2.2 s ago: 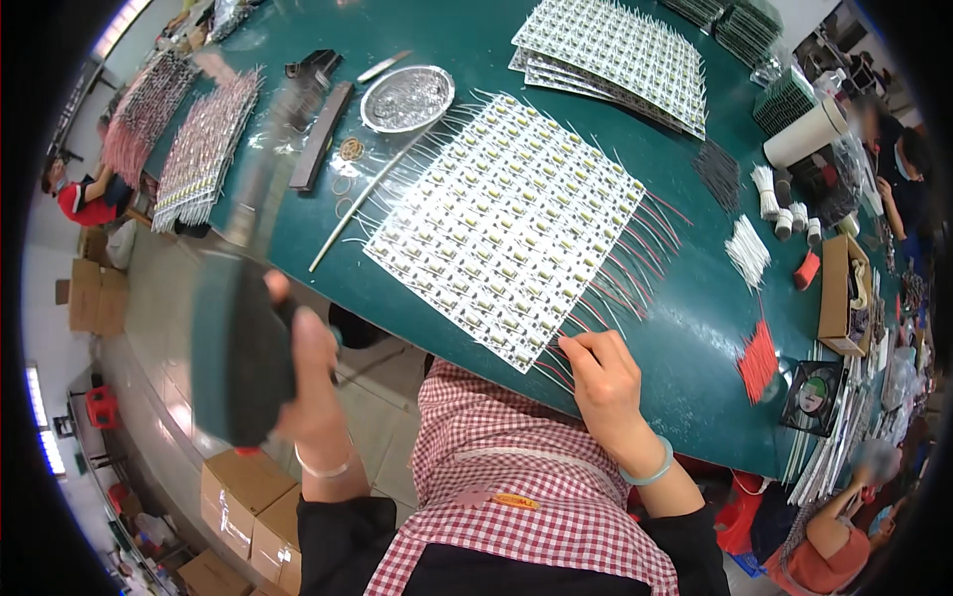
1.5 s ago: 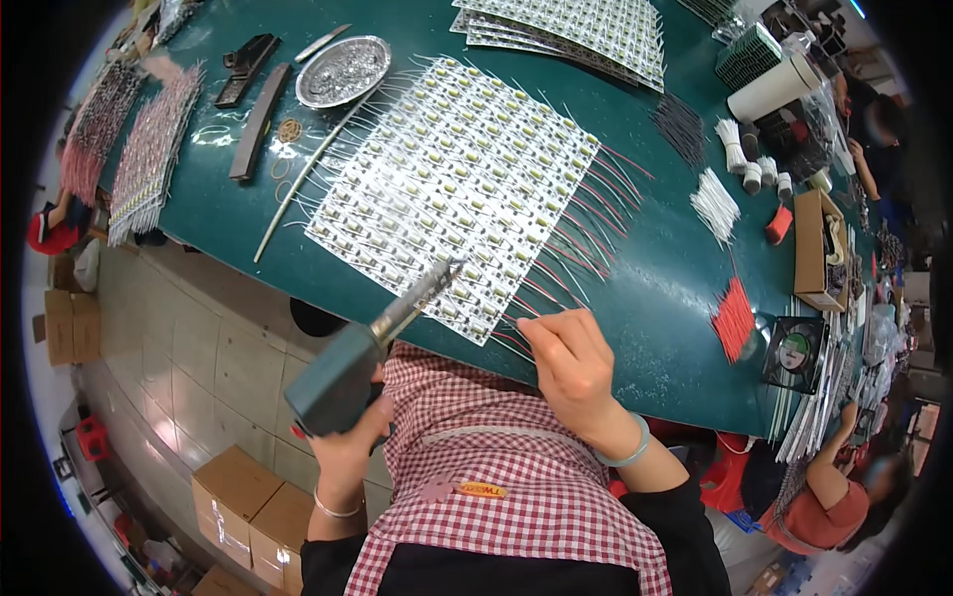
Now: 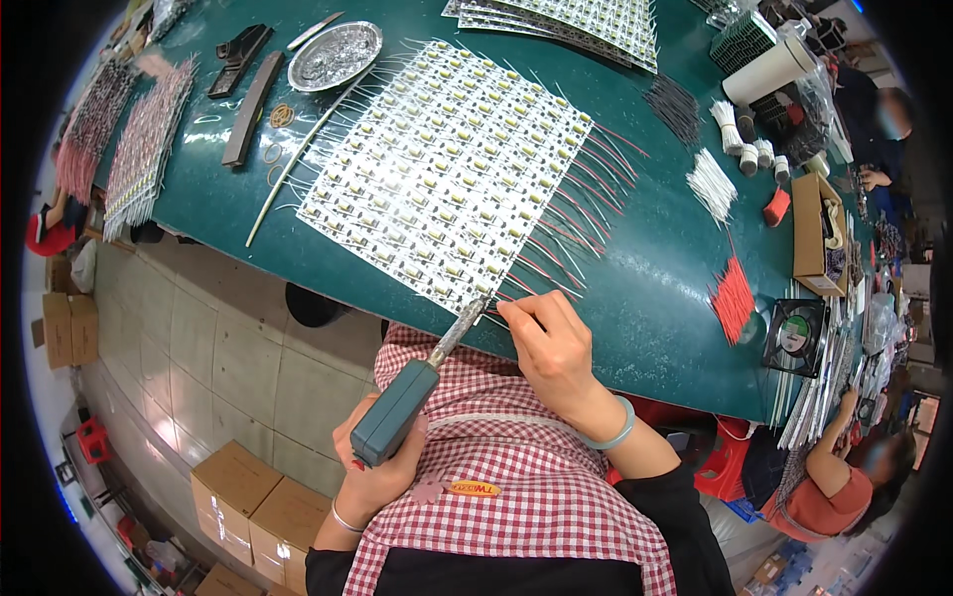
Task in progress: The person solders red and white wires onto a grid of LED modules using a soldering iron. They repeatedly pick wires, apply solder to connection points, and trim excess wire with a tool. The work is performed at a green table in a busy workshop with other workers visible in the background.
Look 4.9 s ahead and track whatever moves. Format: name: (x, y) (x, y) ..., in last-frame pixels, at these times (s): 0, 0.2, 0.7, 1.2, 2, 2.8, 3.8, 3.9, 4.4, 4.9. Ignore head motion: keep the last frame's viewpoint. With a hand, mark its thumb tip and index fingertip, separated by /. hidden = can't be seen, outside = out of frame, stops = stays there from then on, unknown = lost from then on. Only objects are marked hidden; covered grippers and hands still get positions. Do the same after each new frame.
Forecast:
dark green soldering gun: (411, 390) (413, 388) (399, 393) (395, 402) (402, 403) (225, 328) (190, 140) stops
long thin white stick: (298, 153) (298, 153) (298, 153) (298, 153) (298, 153) (298, 153) (298, 153) (298, 153) (272, 183) (380, 363)
left hand: (419, 424)/(411, 411) (419, 423)/(412, 411) (413, 426)/(403, 408) (411, 434)/(399, 417) (411, 435)/(403, 424) (272, 351)/(252, 333) (197, 174)/(186, 171) (262, 198)/(249, 181) (239, 264)/(239, 255) (341, 439)/(340, 431)
right hand: (515, 320)/(507, 306) (515, 321)/(506, 306) (515, 322)/(508, 306) (506, 338)/(499, 325) (504, 337)/(496, 323) (512, 334)/(508, 329) (621, 142)/(625, 95) (559, 168)/(562, 105) (530, 189)/(533, 128) (536, 181)/(539, 126)

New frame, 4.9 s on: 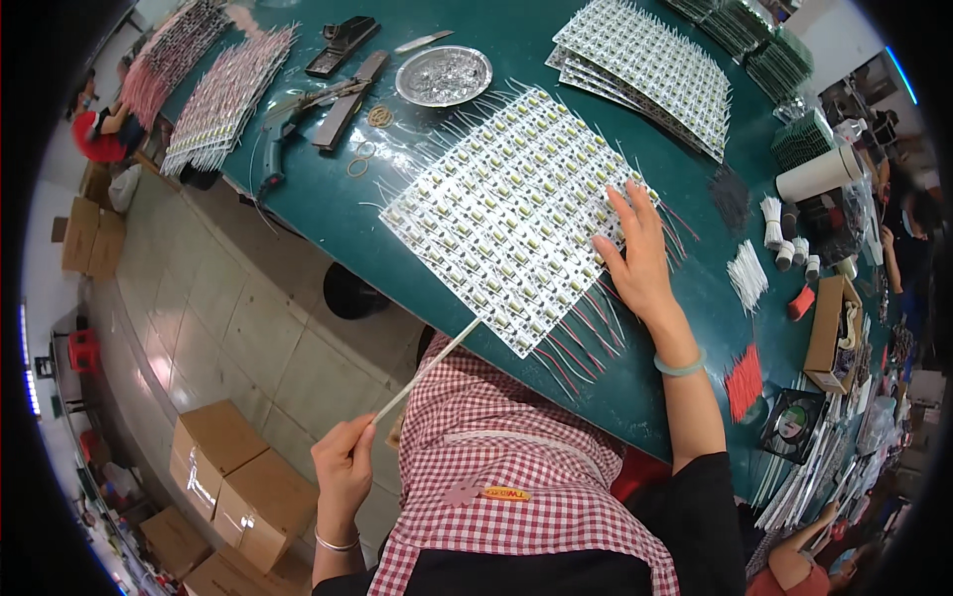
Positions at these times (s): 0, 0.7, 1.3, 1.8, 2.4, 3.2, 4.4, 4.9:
long thin white stick: (427, 368) (433, 353) (422, 361) (425, 356) (419, 354) (422, 345) (443, 344) (442, 356)
left hand: (370, 427)/(370, 419) (377, 419)/(379, 406) (371, 428)/(372, 415) (372, 423)/(370, 407) (369, 420)/(369, 403) (376, 418)/(380, 408) (393, 415)/(406, 400) (389, 422)/(401, 401)
right hand: (598, 240)/(612, 192) (597, 238)/(611, 193) (593, 253)/(597, 222) (497, 324)/(498, 314) (506, 331)/(505, 314) (504, 326)/(503, 314) (520, 316)/(524, 310) (567, 302)/(563, 286)

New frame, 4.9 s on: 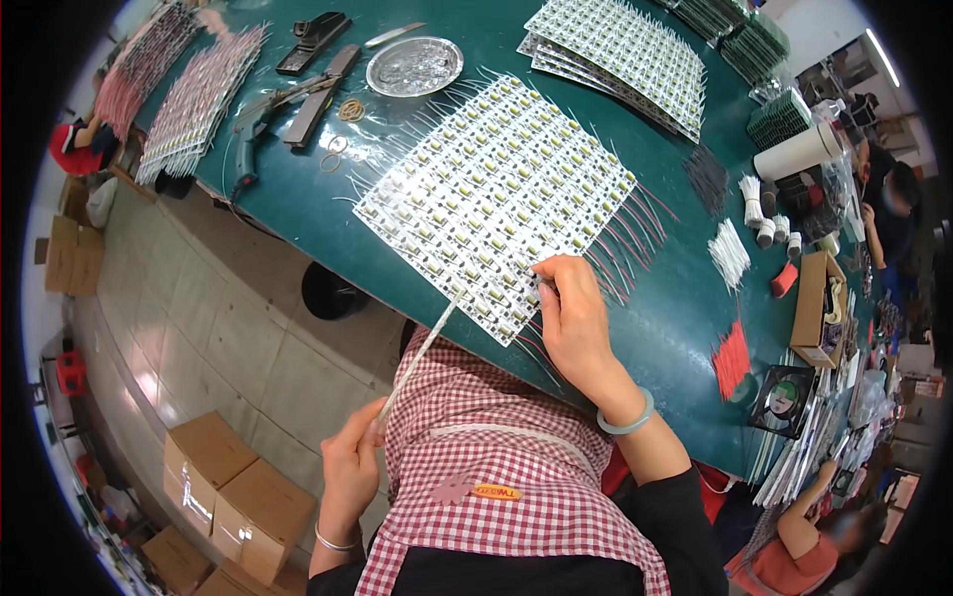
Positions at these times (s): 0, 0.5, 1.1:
long thin white stick: (423, 350) (442, 335) (484, 288)
left hand: (374, 421)/(385, 398) (394, 400)/(404, 376) (435, 344)/(434, 340)

